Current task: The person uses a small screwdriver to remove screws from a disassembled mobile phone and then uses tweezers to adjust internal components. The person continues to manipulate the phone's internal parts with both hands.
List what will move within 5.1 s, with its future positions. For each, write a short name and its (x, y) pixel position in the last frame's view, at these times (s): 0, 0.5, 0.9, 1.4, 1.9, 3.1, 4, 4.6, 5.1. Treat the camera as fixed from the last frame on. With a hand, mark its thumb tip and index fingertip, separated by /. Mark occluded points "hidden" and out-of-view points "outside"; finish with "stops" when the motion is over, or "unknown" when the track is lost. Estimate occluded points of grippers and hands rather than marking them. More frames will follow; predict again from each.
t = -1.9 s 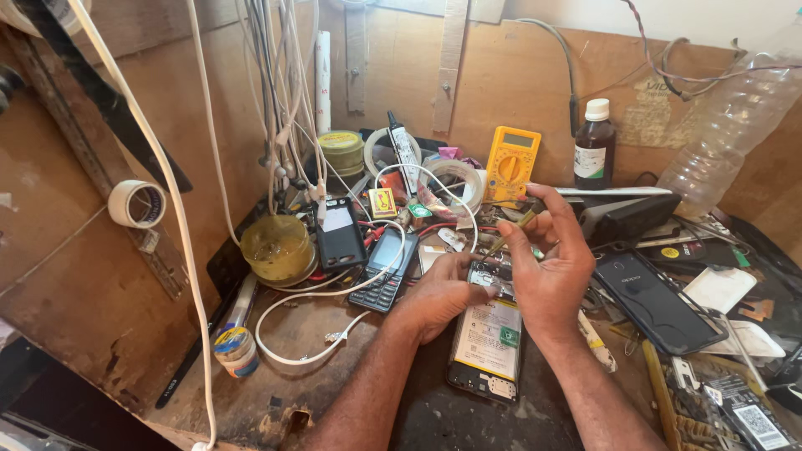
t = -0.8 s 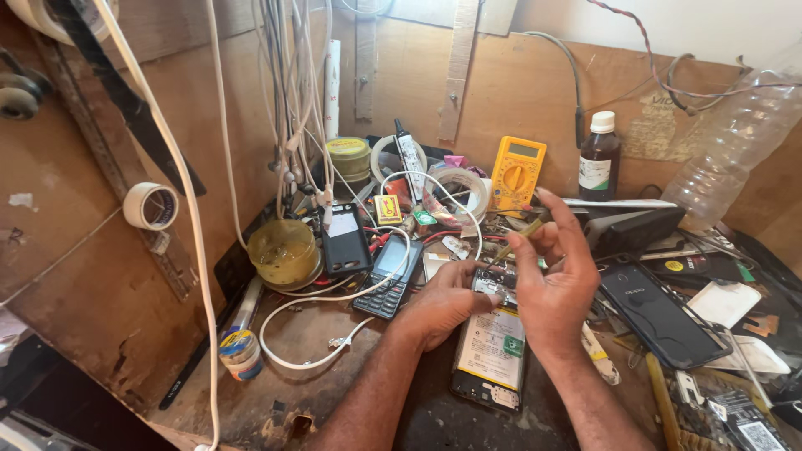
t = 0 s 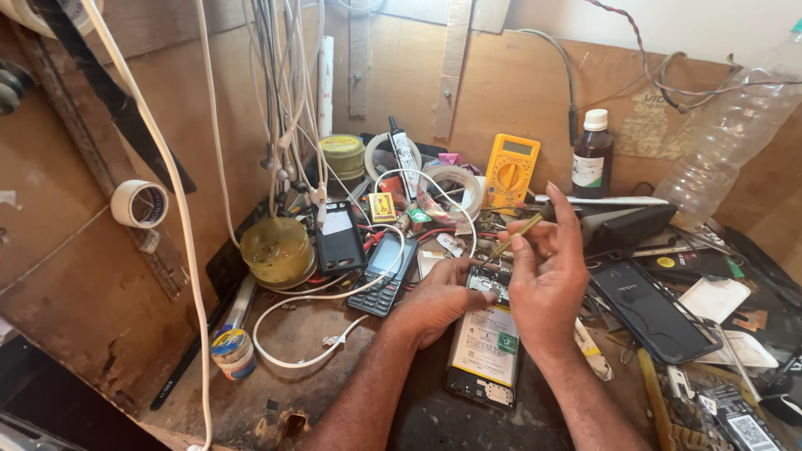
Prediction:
small yellow-green screwdriver: (521, 231) (515, 255) (503, 258) (499, 256) (510, 255) (560, 297) (553, 290) stops
left hand: (494, 300)/(497, 270) (494, 300)/(501, 272) (493, 302)/(498, 274) (492, 304)/(496, 271) (494, 301)/(498, 270) (481, 312)/(498, 270) (480, 306)/(497, 266) (485, 301)/(497, 265) (482, 297)/(491, 262)
right hand: (517, 238)/(551, 188) (491, 259)/(499, 252) (489, 267)/(493, 257) (491, 267)/(496, 255) (494, 260)/(498, 258) (544, 297)/(553, 292) (534, 287)/(543, 282) stops

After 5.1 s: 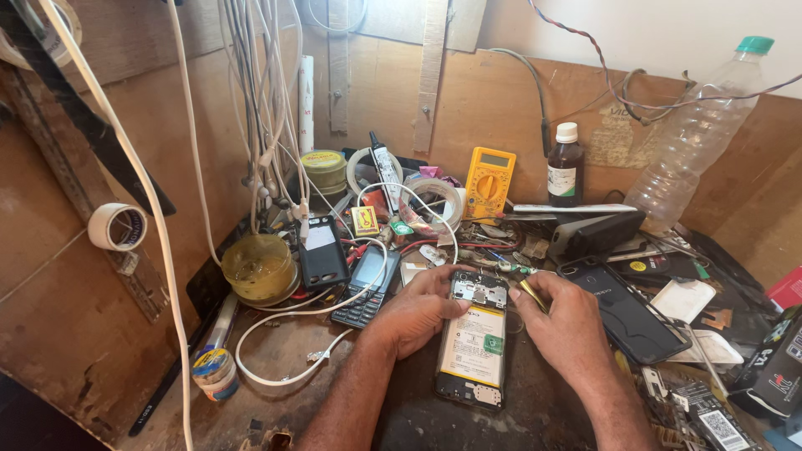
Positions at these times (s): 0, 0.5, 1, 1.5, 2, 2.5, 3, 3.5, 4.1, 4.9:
small yellow-green screwdriver: (533, 293) (557, 263) (569, 265) (554, 249) (567, 253) (552, 270) (570, 245) (526, 264) (522, 315) (512, 321)
right hand: (517, 293)/(526, 290) (547, 265)/(541, 274) (563, 257)/(564, 260) (571, 260)/(575, 261) (584, 260)/(575, 257) (538, 268)/(547, 261) (586, 260)/(571, 242) (530, 264)/(515, 266) (503, 309)/(501, 292) (492, 317)/(494, 304)

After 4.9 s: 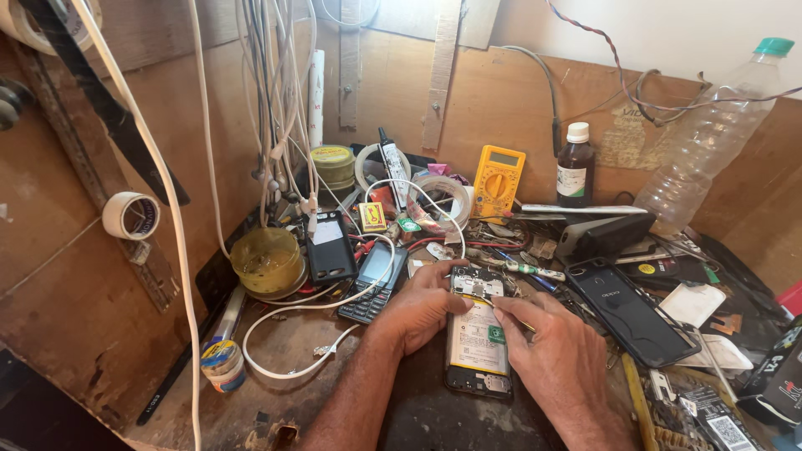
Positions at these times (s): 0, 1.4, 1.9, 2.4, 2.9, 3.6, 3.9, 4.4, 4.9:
small yellow-green screwdriver: (519, 321) (520, 323) (522, 321) (539, 297) (529, 278) (598, 300) (597, 302) (618, 291) (528, 290)
silver metal shield plate: (477, 286) (477, 284) (479, 280) (482, 281) (483, 285) (553, 298) (555, 297) (564, 307) (564, 307)
left hand: (466, 306)/(470, 265) (467, 303)/(474, 261) (472, 299)/(477, 260) (472, 299)/(484, 256) (476, 305)/(490, 258) (470, 308)/(481, 267) (471, 308)/(480, 265) (472, 304)/(482, 266) (461, 297)/(474, 260)
right hand: (499, 317)/(500, 303) (498, 315)/(497, 303) (502, 309)/(501, 292) (518, 286)/(534, 284) (510, 283)/(510, 285) (580, 295)/(597, 303) (575, 301)/(600, 300) (604, 278)/(620, 282) (514, 289)/(522, 301)

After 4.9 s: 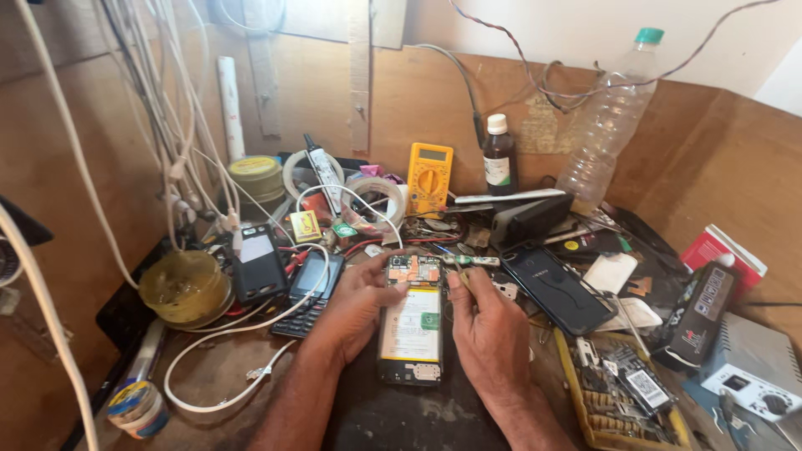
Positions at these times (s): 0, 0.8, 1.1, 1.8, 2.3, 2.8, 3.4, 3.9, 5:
small yellow-green screwdriver: (465, 278) (487, 274) (498, 276) (466, 258) (476, 272) (464, 275) stops
right hand: (451, 280)/(460, 290) (475, 272)/(466, 285) (483, 267)/(472, 280) (450, 257)/(437, 274) (457, 272)/(445, 283) (446, 276)/(443, 278) (446, 274)/(440, 281) (442, 275)/(441, 292) (444, 278)/(435, 287)

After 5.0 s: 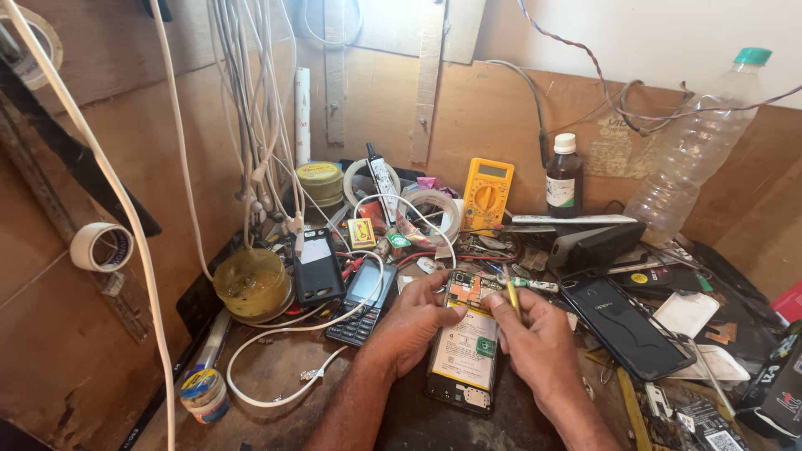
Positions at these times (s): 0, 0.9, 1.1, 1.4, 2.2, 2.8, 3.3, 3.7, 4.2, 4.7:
small yellow-green screwdriver: (513, 296) (532, 294) (538, 295) (538, 295) (539, 291) (538, 337) (548, 360) (549, 369) stops
black tweezers: (153, 405) (153, 405) (153, 405) (153, 405) (153, 405) (153, 405) (153, 405) (153, 405) (153, 405) (140, 432)
syringe tube with blue end: (213, 342) (213, 342) (213, 342) (213, 342) (213, 342) (213, 342) (211, 351) (210, 359) (208, 368) hidden
left hand: (465, 313)/(465, 274) (463, 315)/(467, 276) (463, 314)/(468, 276) (461, 315)/(455, 275) (464, 312)/(462, 270) (473, 312)/(475, 272) (480, 308)/(478, 272) stops
right hand: (495, 301)/(484, 309) (511, 294)/(503, 297) (516, 294)/(508, 302) (516, 294)/(507, 302) (536, 299)/(542, 292) (537, 343)/(551, 332) (517, 334)/(530, 322) (241, 416)/(249, 331) (249, 364)/(246, 339) (181, 426)/(184, 398)

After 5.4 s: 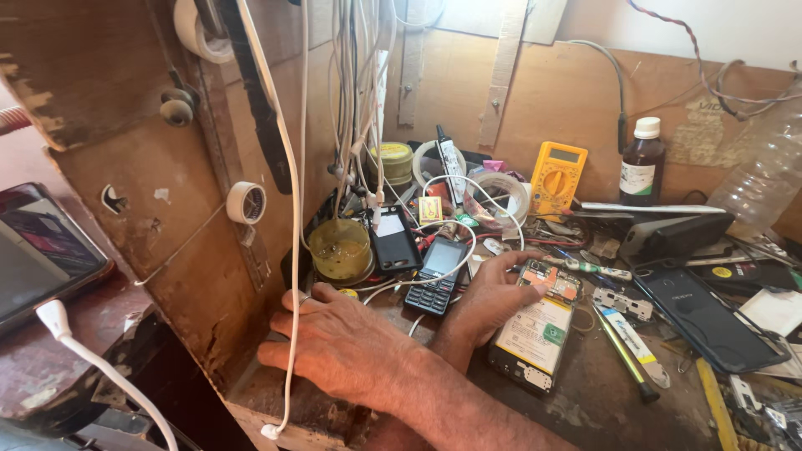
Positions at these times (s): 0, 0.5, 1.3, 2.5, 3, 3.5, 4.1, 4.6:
opened smartphone with exposed battery: (535, 326) (536, 327) (535, 325) (526, 325) (518, 323) (515, 320) stops
black tweezers: hidden hidden hidden (638, 246) (623, 278) (648, 272) (623, 274) (628, 273)
left hand: (543, 291)/(541, 257) (541, 292)/(539, 257) (542, 290)/(538, 255) (535, 290)/(526, 265) (526, 287)/(505, 260) (533, 288)/(529, 257) (527, 282)/(521, 249) (527, 283)/(520, 250)
right hand: (301, 361)/(284, 360) (312, 369)/(289, 365) (293, 360)/(287, 346) (659, 230)/(655, 231) (663, 264)/(642, 273) (619, 267)/(627, 263) (603, 269)/(607, 262) (602, 270)/(601, 264)

